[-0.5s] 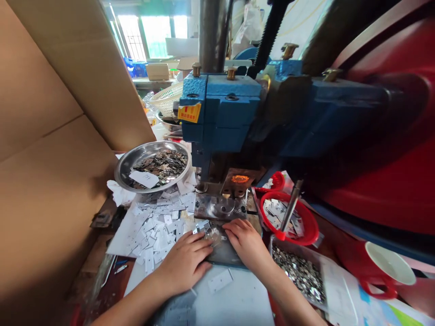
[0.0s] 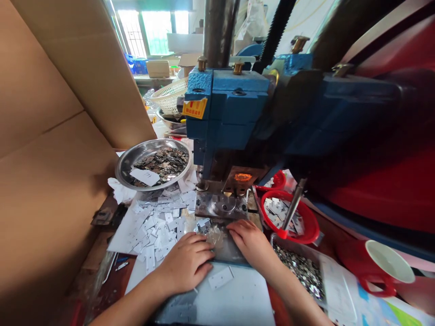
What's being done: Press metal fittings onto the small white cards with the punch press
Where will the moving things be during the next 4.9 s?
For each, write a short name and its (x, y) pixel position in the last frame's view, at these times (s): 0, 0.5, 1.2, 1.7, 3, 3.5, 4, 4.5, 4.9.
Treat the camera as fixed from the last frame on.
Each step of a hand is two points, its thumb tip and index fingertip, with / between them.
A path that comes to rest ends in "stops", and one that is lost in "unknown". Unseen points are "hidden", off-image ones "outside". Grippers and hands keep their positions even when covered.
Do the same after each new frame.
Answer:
crumpled white tissue: (188, 181) (188, 181) (188, 181) (188, 181) (188, 181) (191, 178) (193, 193) (212, 229) (193, 224)
small pile of white cards and metal pieces: (209, 232) (209, 232) (209, 232) (217, 238) (213, 243) (205, 242) stops
left hand: (211, 266)/(218, 258) (212, 265)/(218, 259) (206, 240)/(210, 239) (212, 238)/(216, 234) (212, 225)/(210, 231) (191, 187)/(193, 175) (188, 202)/(191, 198) (209, 235)/(209, 229) (191, 214)/(191, 219)
right hand: (232, 229)/(225, 229) (234, 232)/(231, 232) (233, 233)/(232, 231) (221, 246)/(221, 236) (221, 236)/(219, 235) (219, 236)/(217, 244) (216, 230)/(214, 240) (209, 240)/(214, 251) (213, 239)/(216, 250)

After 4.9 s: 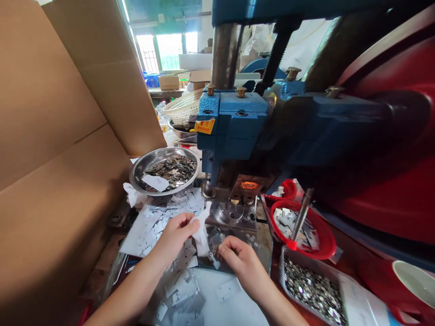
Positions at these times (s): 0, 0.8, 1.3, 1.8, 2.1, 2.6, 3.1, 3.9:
crumpled white tissue: (202, 230) (201, 181) stops
small pile of white cards and metal pieces: (215, 248) (215, 248) (215, 248) (215, 248) (226, 243) (213, 237) (202, 232) (203, 233)
small flat metal fitting: hidden (237, 248) (225, 256) hidden hidden hidden hidden hidden
left hand: (200, 220)/(200, 225) (199, 194)/(206, 189) (188, 211)/(193, 209) (204, 233)/(210, 230) (232, 270)/(244, 265) (232, 256)/(242, 248) (225, 250)/(232, 250) (227, 261)/(234, 263)
right hand: (221, 246)/(224, 258) (239, 255)/(243, 267) (232, 260)/(235, 272) (254, 246)/(246, 241) (303, 272)/(295, 267) (302, 293)/(288, 272) (299, 270)/(292, 267) (271, 251)/(252, 237)

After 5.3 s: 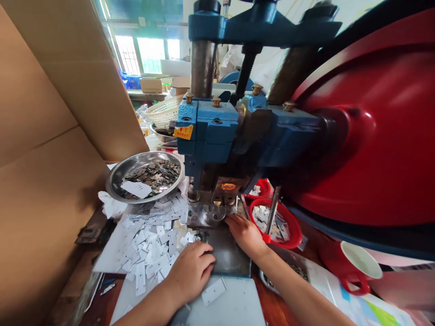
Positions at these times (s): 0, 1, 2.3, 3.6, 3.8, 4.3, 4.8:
right hand: (231, 223)/(222, 220) (255, 260)/(243, 252) (239, 244)/(234, 243) (235, 245)/(230, 235) (239, 247)/(231, 244) (246, 255)/(230, 247) (242, 246)/(236, 247)

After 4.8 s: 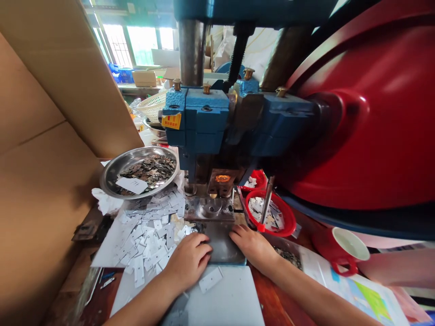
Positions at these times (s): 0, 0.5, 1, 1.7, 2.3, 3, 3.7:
right hand: (239, 237)/(232, 238) (230, 216)/(222, 217) (233, 208)/(226, 208) (246, 236)/(234, 230) (246, 244)/(234, 240) (234, 218)/(224, 215) (236, 210)/(230, 210)

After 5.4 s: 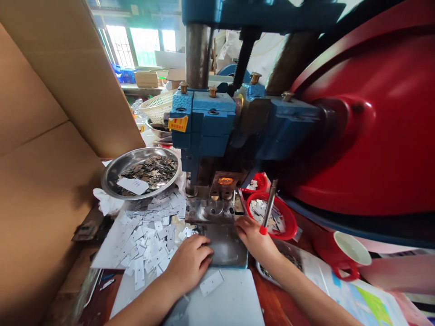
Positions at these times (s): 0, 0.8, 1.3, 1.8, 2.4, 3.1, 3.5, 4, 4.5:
left hand: (209, 256)/(215, 254) (208, 256)/(215, 255) (207, 256)/(214, 254) (207, 256)/(214, 253) (207, 256)/(214, 253) (209, 257)/(214, 254) (209, 257)/(214, 255) (220, 254)/(222, 255) (234, 237)/(235, 239)

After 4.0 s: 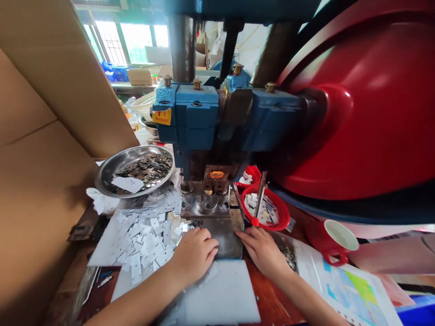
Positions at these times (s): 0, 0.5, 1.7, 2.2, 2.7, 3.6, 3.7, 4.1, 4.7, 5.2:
left hand: (215, 246)/(218, 247) (229, 230)/(230, 232) (217, 244)/(220, 245) stops
right hand: (245, 239)/(235, 232) (240, 232)/(235, 233) (253, 240)/(233, 233) (251, 240)/(240, 238) (234, 211)/(229, 212) (249, 240)/(232, 233) (252, 242)/(232, 235) (252, 242)/(237, 241) (232, 212)/(229, 214) (225, 204)/(223, 206)

